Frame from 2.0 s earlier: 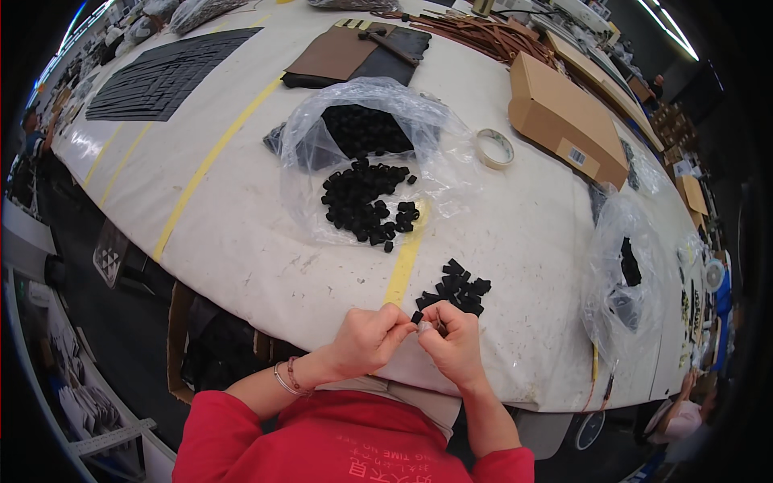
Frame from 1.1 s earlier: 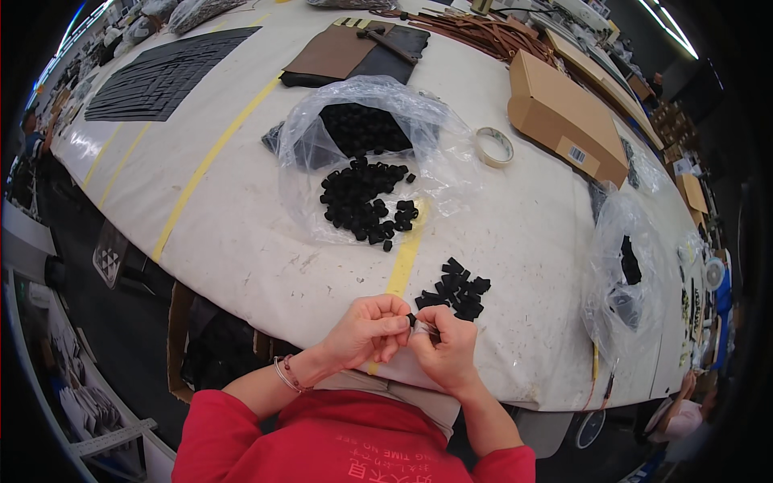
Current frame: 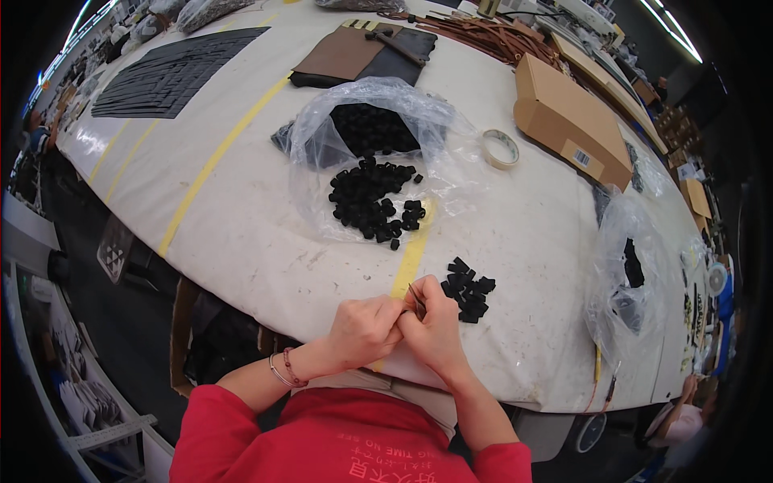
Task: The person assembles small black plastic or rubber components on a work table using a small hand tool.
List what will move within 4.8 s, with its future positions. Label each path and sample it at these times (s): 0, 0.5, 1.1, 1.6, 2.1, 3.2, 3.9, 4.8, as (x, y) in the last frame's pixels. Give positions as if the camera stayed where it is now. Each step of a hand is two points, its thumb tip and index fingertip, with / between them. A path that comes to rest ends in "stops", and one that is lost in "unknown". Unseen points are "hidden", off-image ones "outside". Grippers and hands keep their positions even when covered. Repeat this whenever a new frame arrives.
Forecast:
metal tweezers: (418, 302) (409, 315) (406, 333) (406, 328) (423, 292) (414, 320) (465, 262) (457, 300)
small black band piece: (400, 320) (396, 306) (396, 324) (398, 320) (414, 283) (400, 315) hidden hidden
left hand: (396, 314)/(396, 312) (390, 307)/(401, 304) (392, 320)/(402, 321) (396, 313)/(404, 315) (406, 319)/(411, 308) (386, 306)/(402, 320) (392, 249)/(406, 257) (422, 294)/(428, 296)
right hand: (408, 313)/(412, 302) (415, 324)/(408, 318) (414, 339)/(408, 337) (413, 334)/(411, 333) (420, 296)/(419, 289) (416, 327)/(417, 307) (466, 269)/(469, 265) (437, 307)/(432, 306)

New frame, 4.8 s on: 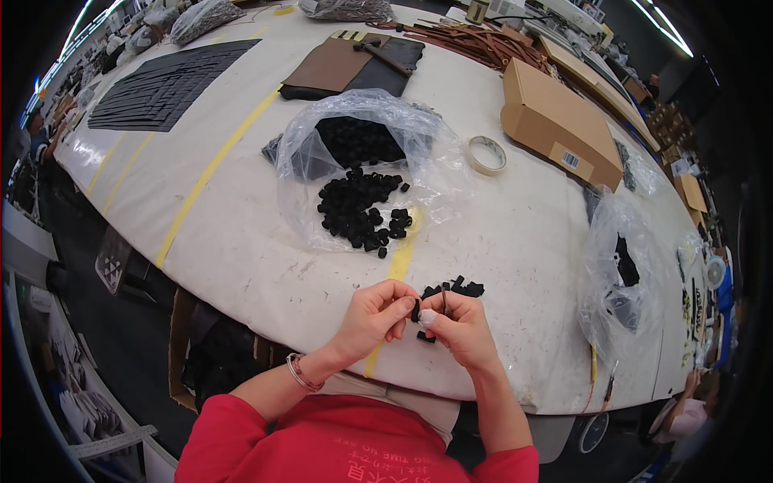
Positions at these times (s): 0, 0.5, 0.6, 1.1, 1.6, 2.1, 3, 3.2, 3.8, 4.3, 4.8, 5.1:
metal tweezers: (444, 305) (439, 308) (439, 310) (409, 339) (431, 314) (422, 320) (406, 319) (402, 327) (402, 329) (414, 310) (426, 314) (387, 326)
small black band piece: (415, 310) (417, 306) (418, 307) (409, 316) (408, 330) (401, 338) (392, 312) (391, 318) (395, 322) (403, 302) hidden hidden
left hand: (409, 300)/(416, 302) (410, 312)/(405, 312) (412, 312)/(406, 314) (402, 310)/(402, 314) (400, 332)/(398, 330) (391, 337)/(391, 337) (386, 311)/(397, 307) (384, 318)/(396, 313) (389, 321)/(398, 319) (377, 298)/(390, 311) (344, 228)/(365, 237) (360, 284)/(366, 284)
right hand: (424, 312)/(420, 312) (424, 310)/(426, 307) (422, 313)/(426, 308) (415, 324)/(418, 315) (415, 325)/(411, 319) (409, 339)/(410, 328) (412, 330)/(408, 326) (409, 334)/(406, 330) (411, 336)/(413, 336) (415, 314)/(412, 305) (415, 319)/(412, 302) (398, 334)/(399, 323)

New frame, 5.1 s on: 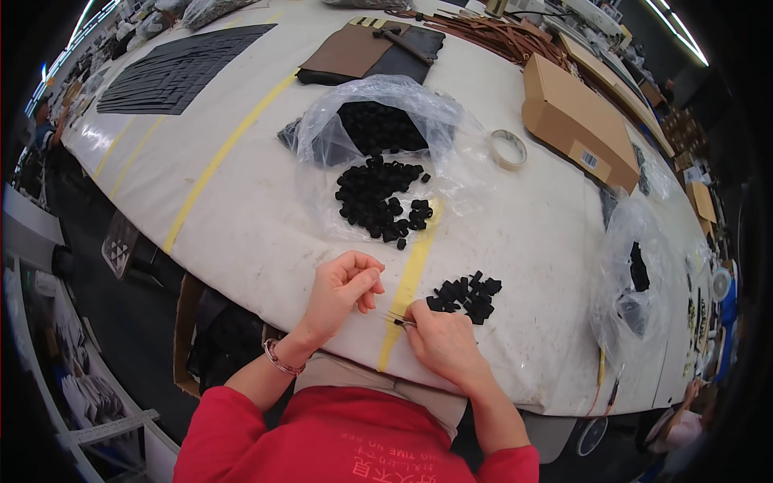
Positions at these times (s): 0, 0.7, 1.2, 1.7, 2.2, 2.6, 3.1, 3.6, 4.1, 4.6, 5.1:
metal tweezers: (402, 319) (430, 308) (427, 323) (442, 324) (437, 317) (429, 306) (414, 321) (418, 318) (431, 310) (473, 298) (442, 336)
small black band piece: (400, 322) (412, 323) (423, 313) (422, 318) (418, 335) (416, 314) (403, 314) (407, 312) (422, 305) hidden hidden
left hand: (377, 275)/(383, 276) (407, 312)/(411, 312) (416, 307)/(414, 315) (418, 323)/(416, 322) (409, 336)/(407, 332) (409, 311)/(407, 308) (396, 314)/(406, 310) (400, 313)/(409, 307) (404, 297)/(421, 319) (385, 257)/(408, 261) outside
right hand: (413, 328)/(414, 316) (421, 322)/(417, 320) (427, 318)/(431, 312) (427, 322)/(430, 316) (424, 337)/(424, 327) (423, 313)/(424, 306) (422, 329)/(416, 326) (425, 326)/(424, 324) (436, 316)/(434, 305) (470, 311)/(474, 293) (448, 343)/(450, 336)

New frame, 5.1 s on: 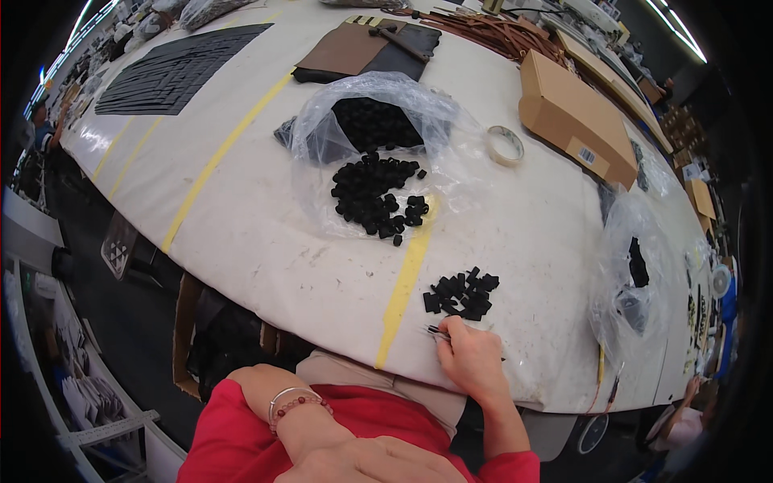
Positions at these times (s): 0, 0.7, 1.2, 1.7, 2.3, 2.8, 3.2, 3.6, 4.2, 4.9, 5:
metal tweezers: (440, 333) (468, 323) (455, 312) (453, 316) (450, 313) (448, 317) (431, 328) (437, 327) (442, 330) (426, 319) (426, 320)
small black band piece: (434, 330) (433, 337) (422, 306) (425, 322) (429, 312) (430, 312) (429, 317) (428, 316) (422, 348) (417, 313) (416, 313)
left hand: outside (421, 337)/(431, 323) (411, 308)/(413, 314) (416, 319)/(415, 327) (416, 310)/(417, 321) (425, 319)/(419, 316) (421, 308)/(419, 317) (421, 317)/(420, 317) (414, 348)/(413, 344) (411, 311)/(417, 308) (410, 311)/(418, 309)
right hand: (445, 340)/(447, 333) (441, 337)/(445, 331) (430, 317)/(427, 306) (431, 320)/(430, 313) (432, 321)/(431, 316) (434, 317)/(438, 313) (431, 325)/(434, 318) (428, 324)/(434, 316) (426, 348)/(430, 339) (433, 327)/(426, 325) (432, 327)/(426, 325)

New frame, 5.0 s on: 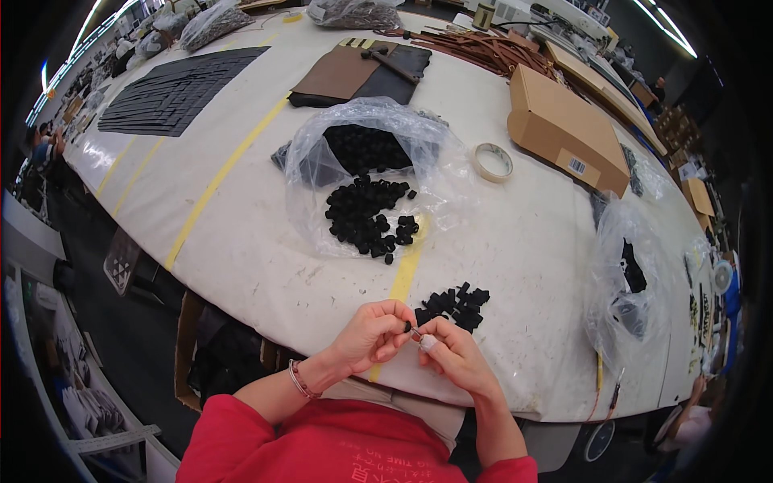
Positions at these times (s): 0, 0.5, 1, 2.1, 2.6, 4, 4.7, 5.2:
metal tweezers: (418, 334) (411, 346) (419, 319) (417, 340) (485, 346) (451, 339) (442, 345) (441, 343)
small black band piece: (407, 327) (405, 338) (410, 312) (404, 336) hidden hidden hidden hidden
small black band piece: hidden hidden hidden hidden (443, 335) (429, 336) (421, 342) (421, 354)
left hand: (401, 326)/(409, 324) (402, 333)/(413, 334) (403, 327)/(415, 319) (390, 331)/(408, 339) (358, 219)/(384, 222) (419, 338)/(420, 338) (419, 340)/(416, 342) (414, 355)/(413, 352)
right hand: (424, 340)/(419, 339) (420, 350)/(416, 353) (421, 322)/(421, 319) (419, 343)/(421, 327) (470, 342)/(476, 336) (435, 338)/(434, 337) (428, 346)/(430, 339) (429, 353)/(427, 346)

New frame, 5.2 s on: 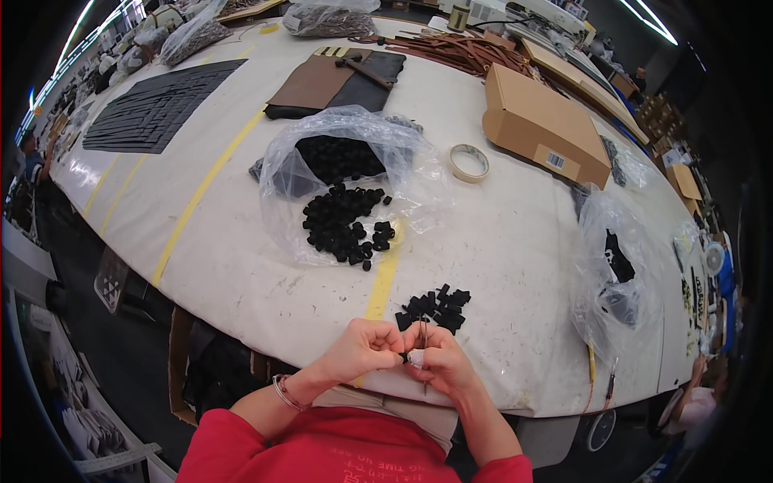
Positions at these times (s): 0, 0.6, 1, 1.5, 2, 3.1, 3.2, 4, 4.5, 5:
metal tweezers: (424, 345) (420, 337) (405, 340) (401, 351) (400, 344) (445, 332) (442, 333) (443, 336) (436, 337) (439, 345)
small black band piece: (405, 357) (403, 340) (392, 334) (392, 343) (392, 338) hidden hidden hidden hidden hidden
small black band piece: hidden hidden hidden hidden (402, 322) (402, 322) (402, 322) (410, 323) (417, 335) (416, 340)
left hand: (398, 359)/(396, 356) (399, 345)/(396, 344) (386, 332)/(393, 326) (388, 339)/(397, 339) (383, 339)/(394, 334) (355, 272)/(365, 271) (385, 301)/(386, 291) (397, 326)/(403, 320) (409, 330)/(409, 338) (409, 335)/(410, 343)
right hand: (412, 356)/(410, 349) (406, 341)/(411, 337) (409, 346)/(403, 344) (405, 352)/(396, 351) (406, 349)/(401, 346) (431, 332)/(435, 325) (430, 334)/(435, 327) (431, 340)/(432, 334) (421, 341)/(422, 335) (422, 347)/(422, 343)

